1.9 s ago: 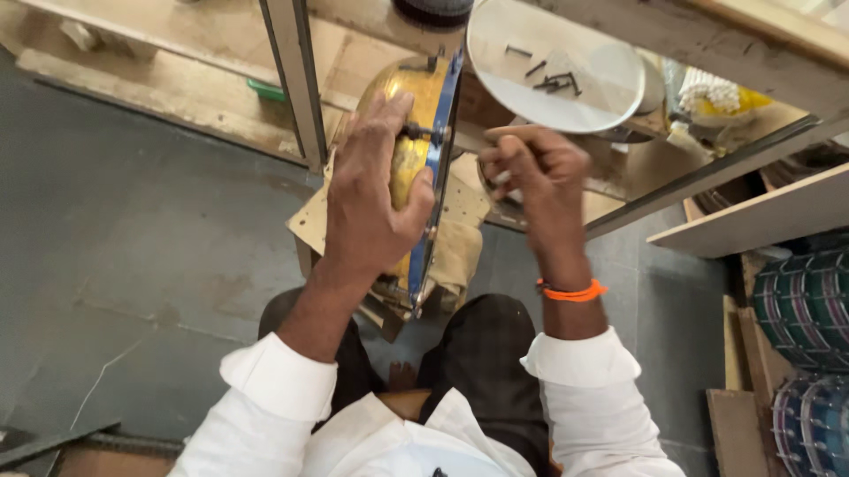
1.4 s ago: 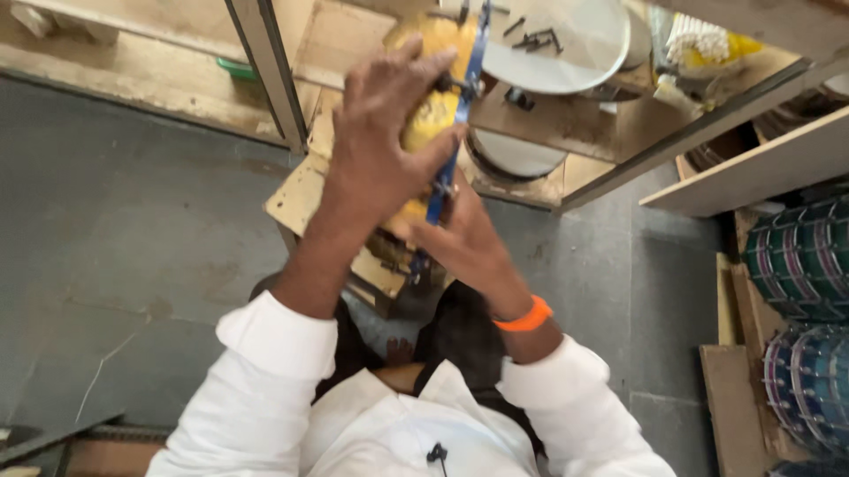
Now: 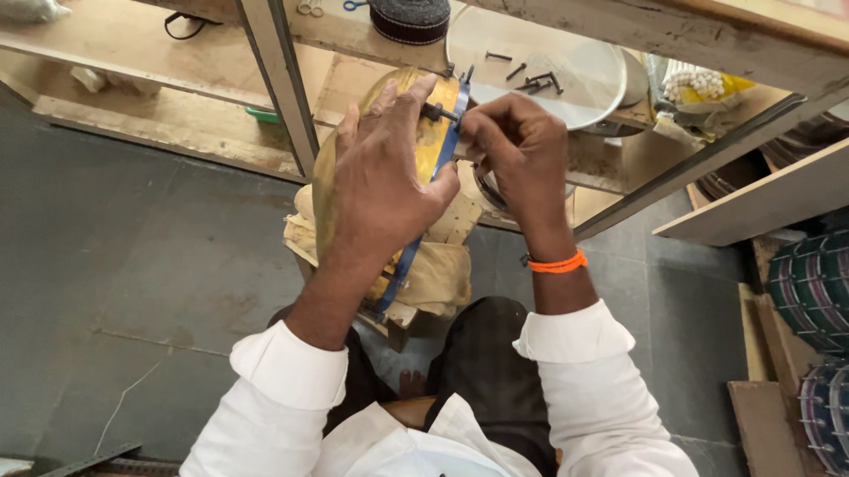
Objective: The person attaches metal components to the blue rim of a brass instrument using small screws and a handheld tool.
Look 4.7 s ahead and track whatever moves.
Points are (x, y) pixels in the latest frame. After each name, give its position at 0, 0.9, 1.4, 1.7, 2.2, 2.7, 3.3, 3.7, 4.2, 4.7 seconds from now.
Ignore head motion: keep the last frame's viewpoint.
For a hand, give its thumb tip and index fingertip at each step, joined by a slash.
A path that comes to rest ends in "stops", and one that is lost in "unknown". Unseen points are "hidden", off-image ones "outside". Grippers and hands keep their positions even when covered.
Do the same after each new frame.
dark metal bolt: (448, 115) (465, 128) (467, 127) (469, 131) (468, 125) (468, 128) (470, 128) (471, 133) (477, 134) (477, 138)
left hand: (450, 168)/(422, 76) (432, 162)/(415, 93) (440, 176)/(383, 89) (445, 175)/(400, 91) (439, 174)/(397, 92) stops
right hand: (471, 116)/(470, 124) (479, 141)/(486, 129) (488, 143)/(497, 128) (487, 147)/(499, 134) (491, 147)/(503, 130) (503, 130)/(495, 130) (480, 146)/(492, 132) (478, 147)/(489, 133) (486, 152)/(501, 129) (501, 142)/(502, 125)

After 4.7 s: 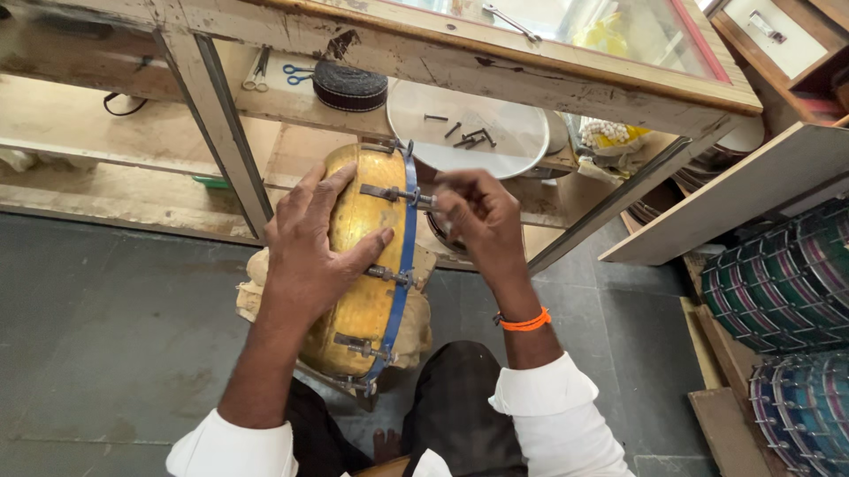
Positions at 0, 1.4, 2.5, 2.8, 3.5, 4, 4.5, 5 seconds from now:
dark metal bolt: (419, 200) (422, 203) (427, 201) (429, 205) (433, 205) (434, 203) (432, 201) (505, 196)
right hand: (443, 199)/(443, 184) (437, 211)/(436, 215) (451, 208)/(449, 196) (437, 212)/(443, 200) (455, 196)/(437, 207) (456, 196)/(438, 213) (457, 202)/(445, 194) (523, 193)/(513, 194)

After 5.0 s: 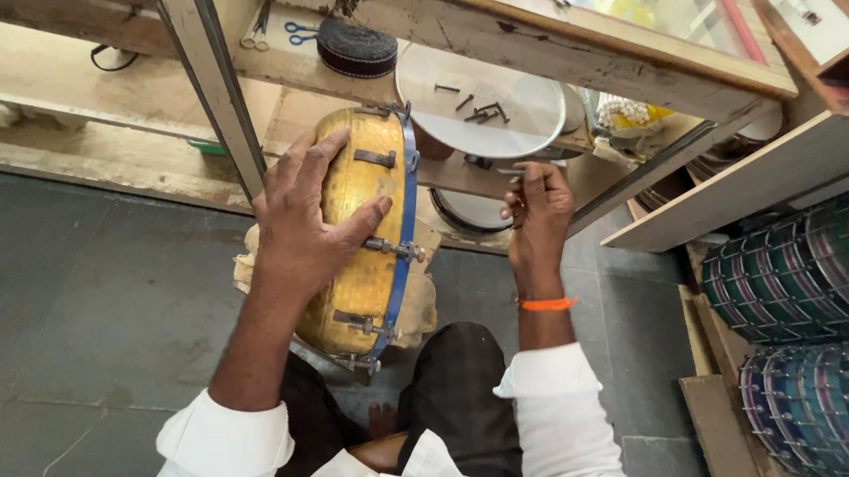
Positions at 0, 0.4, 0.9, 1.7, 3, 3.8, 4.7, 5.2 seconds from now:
brass drum with blue rim: (348, 236) (356, 227) (367, 201) (352, 229) (337, 216) stops
dark metal bolt: (515, 171) (516, 170) (523, 142) stops
dark metal bolt: (402, 250) (402, 250) (402, 250) (403, 222) (400, 204) stops
left hand: (386, 206)/(340, 131) (391, 208)/(347, 129) (390, 201)/(356, 124) (372, 178)/(326, 122) (406, 248)/(355, 178) (408, 249)/(362, 180) (406, 248)/(356, 177) (405, 248)/(357, 175)
right hand: (532, 169)/(522, 170) (520, 168)/(522, 171) (526, 169)/(534, 156) (421, 231)/(420, 219) (418, 213)/(430, 206) (420, 219)/(436, 206) (427, 217)/(433, 203) (430, 220)/(446, 193)

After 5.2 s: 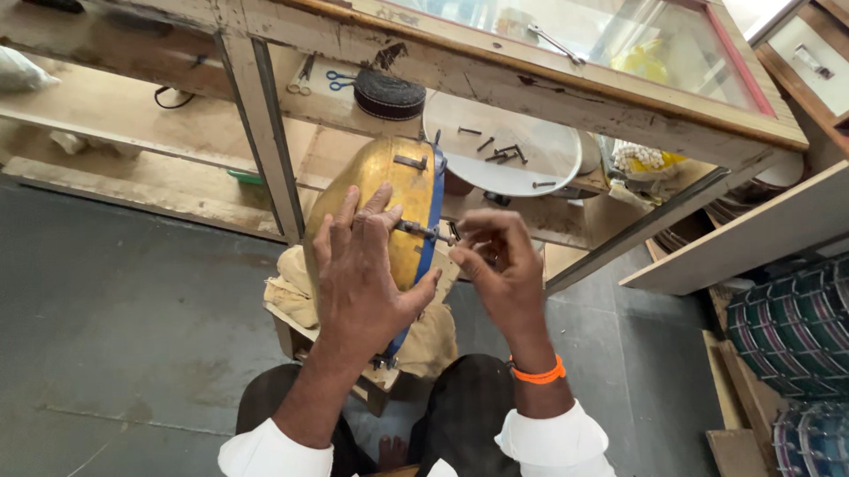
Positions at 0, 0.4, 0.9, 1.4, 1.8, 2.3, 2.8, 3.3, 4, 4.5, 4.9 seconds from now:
right hand: (457, 252)/(472, 229) (458, 250)/(469, 222) (457, 245)/(465, 224) (459, 239)/(447, 246) (458, 244)/(453, 232) (449, 241)/(436, 256) (447, 258)/(454, 243) stops

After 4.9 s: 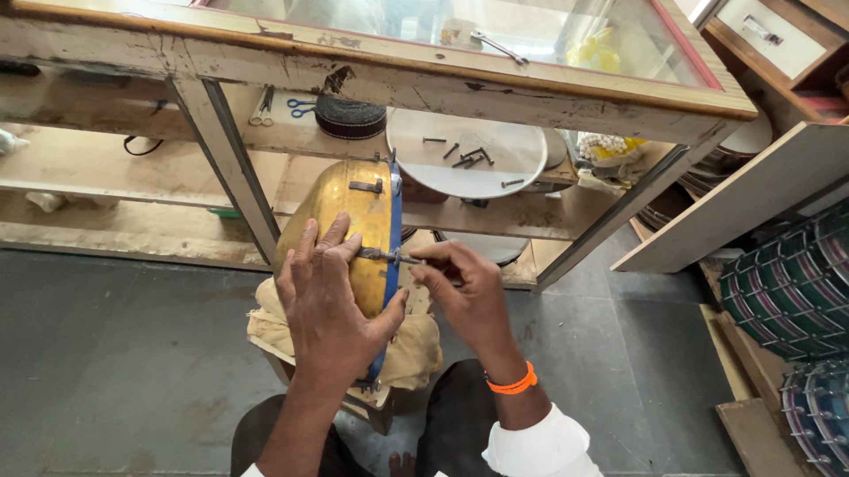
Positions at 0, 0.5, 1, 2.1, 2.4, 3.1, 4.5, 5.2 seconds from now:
brass drum with blue rim: (341, 268) (344, 269) (341, 269) (326, 260) (329, 249) (340, 240) (340, 259) (394, 255)
dark metal bolt: (405, 258) (410, 259) (409, 260) (458, 240) (510, 223) (506, 208) hidden hidden
left hand: (399, 295)/(354, 238) (402, 295)/(369, 242) (402, 294)/(372, 244) (388, 290)/(352, 242) (385, 285)/(347, 235) (394, 279)/(355, 231) (404, 291)/(361, 220) (453, 266)/(408, 212)
right hand: (420, 271)/(420, 260) (421, 275)/(421, 255) (417, 270)/(418, 255) (465, 247)/(467, 245) (508, 231)/(507, 231) (504, 211)/(497, 210) (401, 163)/(378, 168) (456, 236)/(455, 226)

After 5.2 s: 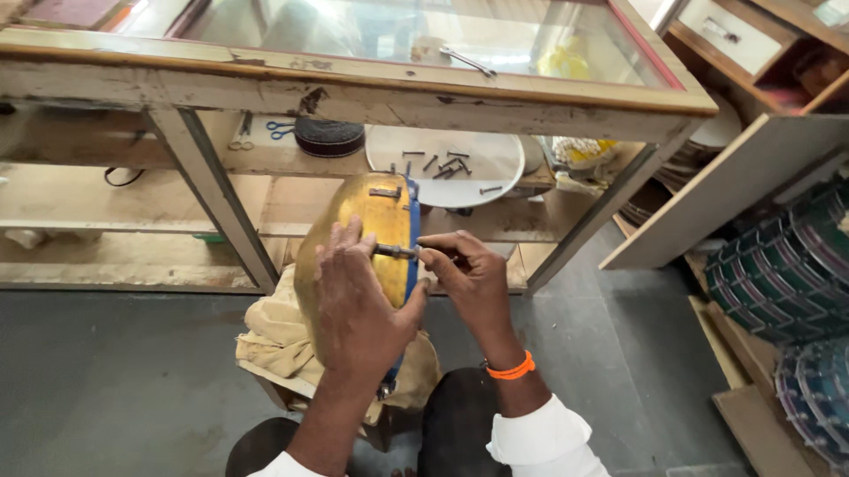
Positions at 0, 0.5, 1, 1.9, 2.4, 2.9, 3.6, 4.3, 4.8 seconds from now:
brass drum with blue rim: (361, 276) (360, 277) (355, 277) (346, 275) stops
dark metal bolt: (407, 252) (409, 256) (401, 254) (391, 256) stops
left hand: (421, 283)/(371, 233) (417, 286)/(376, 245) (408, 288)/(367, 247) (403, 288)/(360, 248) (401, 289)/(358, 250) (399, 288)/(358, 249) (398, 287)/(355, 249) (400, 286)/(360, 251) (401, 288)/(361, 253)
right hand: (422, 252)/(421, 243) (427, 264)/(433, 251) (423, 254)/(426, 248) (404, 259)/(411, 246) (404, 260)/(412, 255) (405, 263)/(408, 251) (404, 256)/(405, 256) (410, 266)/(417, 245) (411, 258)/(413, 249)

